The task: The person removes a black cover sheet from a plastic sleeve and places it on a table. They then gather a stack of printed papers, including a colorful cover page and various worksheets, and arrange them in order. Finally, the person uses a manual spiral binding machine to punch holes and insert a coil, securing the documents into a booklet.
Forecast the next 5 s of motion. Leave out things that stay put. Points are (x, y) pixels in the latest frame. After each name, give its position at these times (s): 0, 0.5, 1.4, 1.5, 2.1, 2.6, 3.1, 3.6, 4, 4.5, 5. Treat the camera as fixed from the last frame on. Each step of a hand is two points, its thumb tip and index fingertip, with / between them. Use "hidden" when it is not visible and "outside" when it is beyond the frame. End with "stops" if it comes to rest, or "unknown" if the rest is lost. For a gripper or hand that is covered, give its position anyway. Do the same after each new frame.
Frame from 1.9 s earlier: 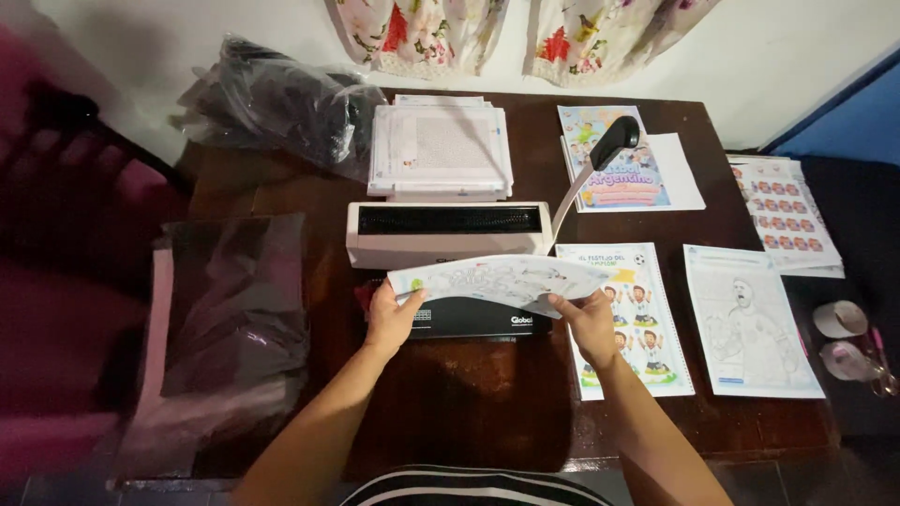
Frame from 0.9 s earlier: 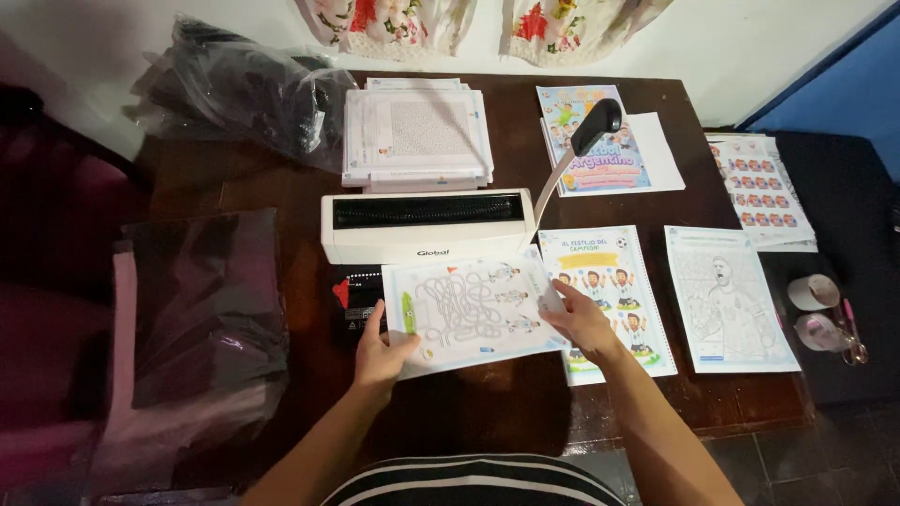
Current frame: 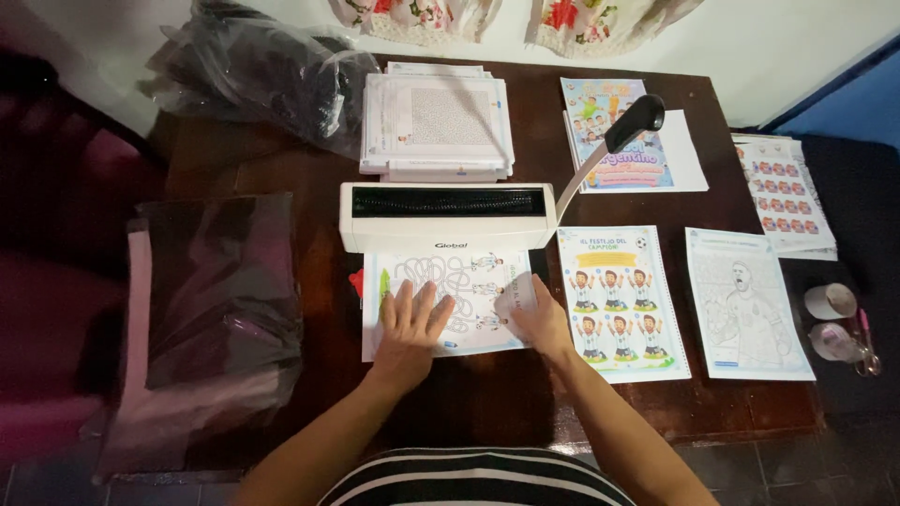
maze worksheet batch: (449, 302) (449, 304) (444, 303) (442, 299) (450, 305) (467, 321) (611, 287) (615, 307) (625, 308) (620, 301) (620, 301)
binding machine lever with black grip: (633, 124) (637, 120) (569, 354) (564, 347) (631, 125) stops
left hand: (455, 347)/(446, 297) (428, 335)/(447, 297) (423, 329)/(437, 293) (422, 331)/(437, 295) (428, 337)/(446, 300) (454, 365)/(460, 337) (571, 313)/(562, 294) (591, 325)/(565, 294) (602, 327)/(587, 295) (711, 378)/(723, 348) (710, 370)/(725, 344)
right hand: (516, 311)/(539, 274) (615, 103)/(643, 61) (557, 338)/(580, 299) (555, 333)/(578, 299) (623, 119)/(633, 97) (613, 403)/(631, 373) (674, 358)/(664, 327) (671, 335)/(679, 317) (685, 340)/(696, 320) (774, 340)/(806, 336) (779, 341)/(806, 337)

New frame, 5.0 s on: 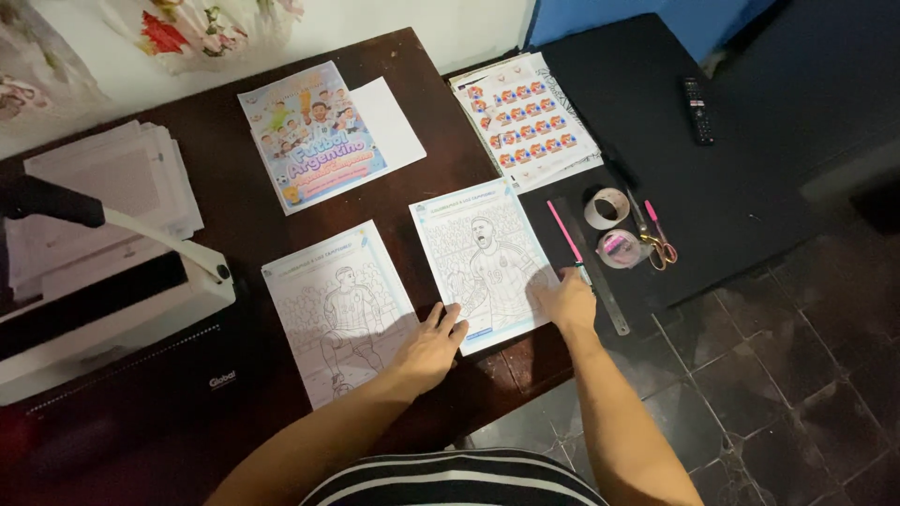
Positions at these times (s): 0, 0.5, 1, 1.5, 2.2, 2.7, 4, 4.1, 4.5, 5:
shouting footballer coloring page batch: (485, 264) (506, 256) (466, 223) (149, 345) (171, 371) (189, 389) (123, 412) (137, 407) (131, 408) (110, 416)
binding machine lever with black grip: (53, 201) (53, 201) (53, 201) (53, 201) (53, 201) (53, 201) (53, 201) (53, 201) (187, 284) (274, 436)
left hand: (447, 357)/(462, 320) (444, 354)/(451, 309) (377, 301)/(388, 291) (9, 421)/(6, 406) (71, 442)/(60, 419) (98, 453)/(72, 422) (105, 450)/(102, 418) (122, 452)/(121, 411) (114, 454)/(108, 409) (96, 451)/(88, 418)
right hand: (535, 285)/(565, 269) (567, 277)/(579, 273) (453, 332)/(461, 313) (245, 324)/(240, 306) (220, 388)/(232, 377) (250, 376)/(272, 336) (86, 259)/(85, 255) outside (167, 295)/(175, 266) (262, 431)/(261, 381)

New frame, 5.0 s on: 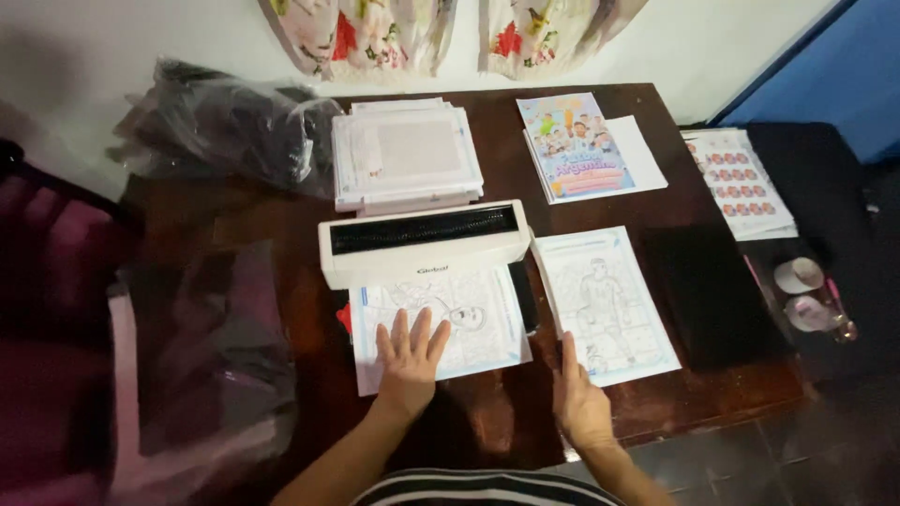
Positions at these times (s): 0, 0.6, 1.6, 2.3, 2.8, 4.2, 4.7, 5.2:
shouting footballer coloring page batch: (439, 327) (439, 327) (609, 279) (603, 302) hidden hidden hidden hidden
printed page stack with colorful Futbol Argentino cover: hidden hidden (574, 378) (574, 378) (544, 375) (620, 247) (612, 274) (642, 323)
black cover sheet: (714, 292) hidden (722, 291) (735, 296) (608, 300) (646, 286) (637, 295) hidden
binding machine lever with black grip: (574, 387) (590, 140) (600, 133) stops
left hand: (432, 353)/(446, 321) (426, 360)/(444, 322) (588, 300)/(580, 287) (581, 321)/(546, 294) (561, 304)/(542, 308) (635, 298)/(620, 280) (636, 298)/(623, 282) (646, 318)/(638, 306)
right hand: (564, 379)/(579, 335) (568, 144)/(583, 117) (791, 346)/(808, 336) (807, 324)/(807, 327) (636, 380)/(634, 367) (707, 305)/(712, 290) (685, 314)/(685, 304) (727, 345)/(728, 331)

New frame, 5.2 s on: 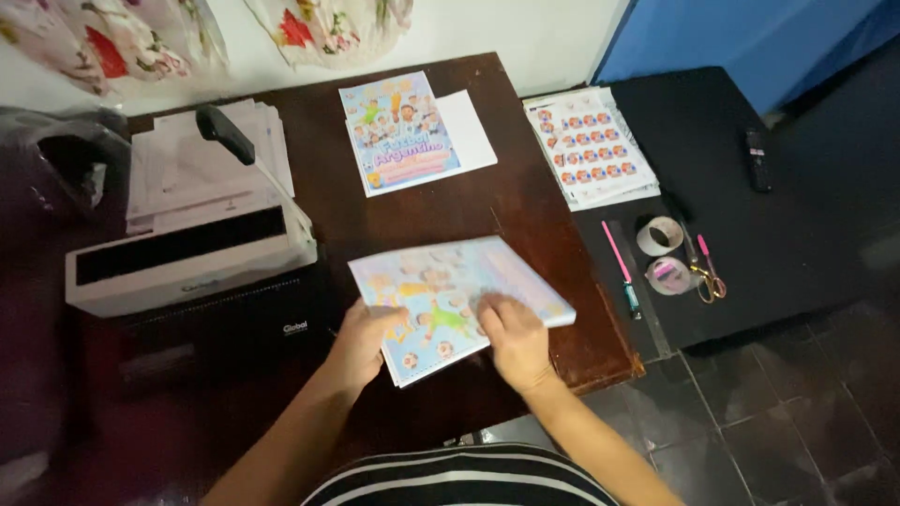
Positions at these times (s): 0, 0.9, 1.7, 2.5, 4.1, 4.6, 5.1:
printed page stack with colorful Futbol Argentino cover: (457, 305) (472, 301) (470, 277) (474, 310) (465, 299) stops
left hand: (397, 308)/(408, 294) (411, 298)/(409, 287) (412, 300)/(404, 280) (420, 318)/(391, 276) (65, 206)/(69, 199) outside outside
right hand: (482, 325)/(480, 310) (529, 318)/(535, 305) (527, 309)/(524, 293) (516, 337)/(548, 323) unknown

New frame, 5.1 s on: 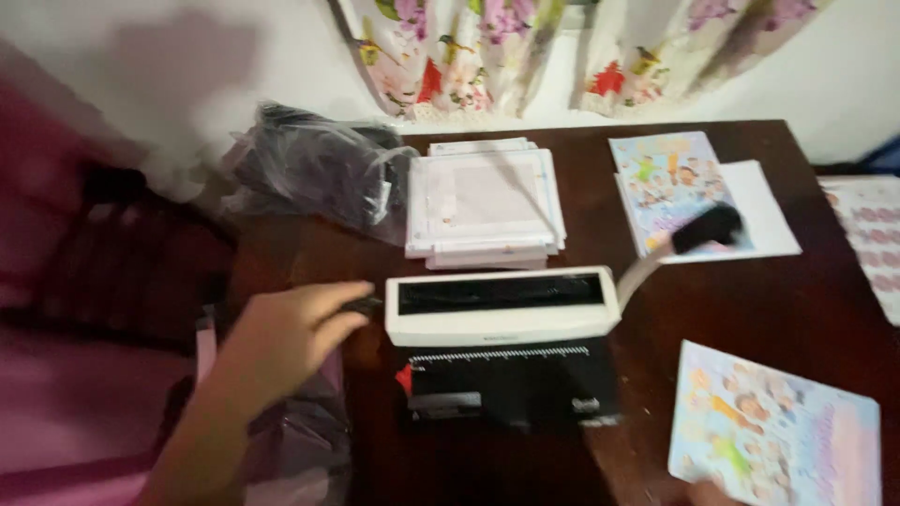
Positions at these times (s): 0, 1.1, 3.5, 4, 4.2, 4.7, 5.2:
printed page stack with colorful Futbol Argentino cover: (776, 429) (776, 429) (776, 429) (776, 429) (776, 429) (776, 429) (756, 419)
black spiral coil: (359, 305) outside hidden hidden hidden outside outside
left hand: (359, 323)/(361, 289) outside (393, 167)/(396, 158) (376, 205)/(381, 197) (372, 208)/(371, 190) (489, 326)/(491, 319) (665, 417)/(653, 397)

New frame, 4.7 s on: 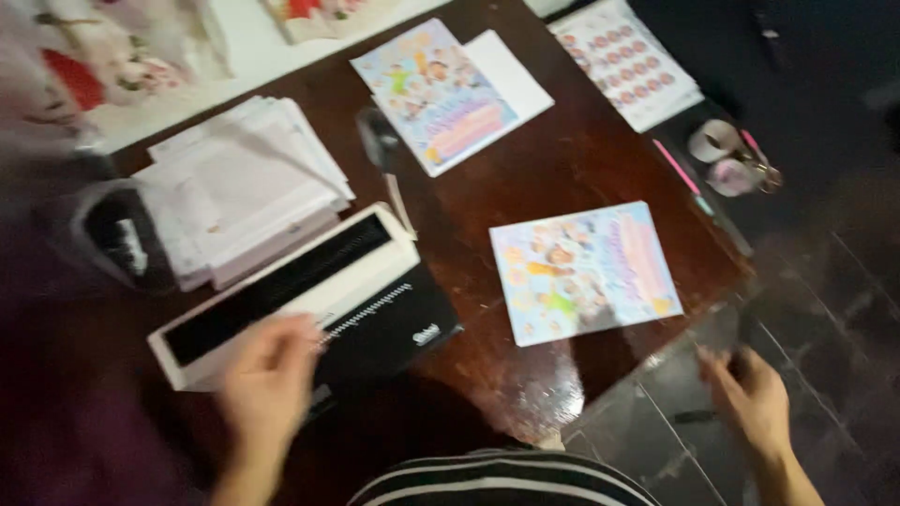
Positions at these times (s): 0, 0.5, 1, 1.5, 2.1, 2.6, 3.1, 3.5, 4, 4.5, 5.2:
printed page stack with colorful Futbol Argentino cover: (585, 271) (592, 278) (588, 283) (624, 284) (635, 309) (600, 272) (582, 286) (580, 282) (515, 320) (311, 296) (291, 287)
black spiral coil: (717, 394) (725, 334) (670, 277) (743, 287) (768, 348) (683, 278) (664, 282) (658, 279) (617, 295) (400, 264) (384, 267)
left hand: (304, 331)/(304, 323) (530, 313)/(516, 300) (528, 324)/(519, 311) (566, 315)/(536, 293) (564, 311)/(562, 302) (544, 320)/(530, 302) (533, 331)/(514, 318) (531, 323)/(510, 311) (476, 390)/(455, 380) (245, 365)/(238, 343) (372, 327)/(370, 315)
right hand: (706, 357)/(711, 376) (690, 287)/(698, 294) (664, 290)/(676, 293) (719, 304)/(707, 285) (731, 301)/(723, 288) (682, 303)/(677, 292) (663, 305)/(663, 297) (656, 299)/(658, 296) (618, 324)/(599, 297) (396, 294)/(389, 280) (377, 294)/(383, 286)

